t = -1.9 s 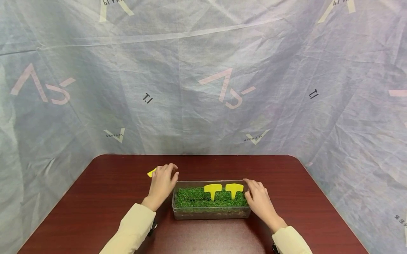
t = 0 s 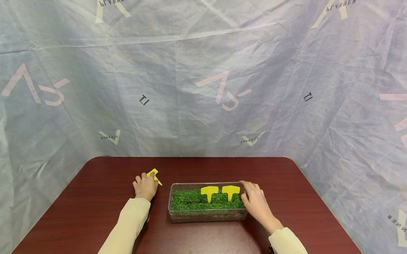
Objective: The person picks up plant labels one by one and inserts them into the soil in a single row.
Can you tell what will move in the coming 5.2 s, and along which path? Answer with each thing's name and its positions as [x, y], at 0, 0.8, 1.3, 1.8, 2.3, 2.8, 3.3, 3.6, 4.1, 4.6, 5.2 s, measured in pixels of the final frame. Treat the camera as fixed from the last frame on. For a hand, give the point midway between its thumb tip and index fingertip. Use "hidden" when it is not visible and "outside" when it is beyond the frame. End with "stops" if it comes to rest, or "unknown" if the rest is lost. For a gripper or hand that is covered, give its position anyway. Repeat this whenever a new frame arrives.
yellow T-shaped plant label: [154, 174] [154, 173] [155, 175] [156, 179] [156, 182] [156, 179] [158, 178] [159, 177] [162, 177] [163, 173] [169, 167]
left hand: [156, 178] [156, 178] [158, 179] [157, 181] [155, 186] [155, 181] [155, 177] [157, 176] [160, 175] [160, 173] [166, 167]

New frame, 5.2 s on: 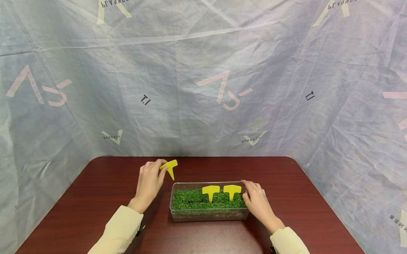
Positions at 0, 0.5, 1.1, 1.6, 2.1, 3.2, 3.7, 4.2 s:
yellow T-shaped plant label: [170, 167] [177, 169] [186, 181] [189, 187] [189, 189] stops
left hand: [168, 166] [175, 169] [184, 180] [186, 187] [187, 189] stops

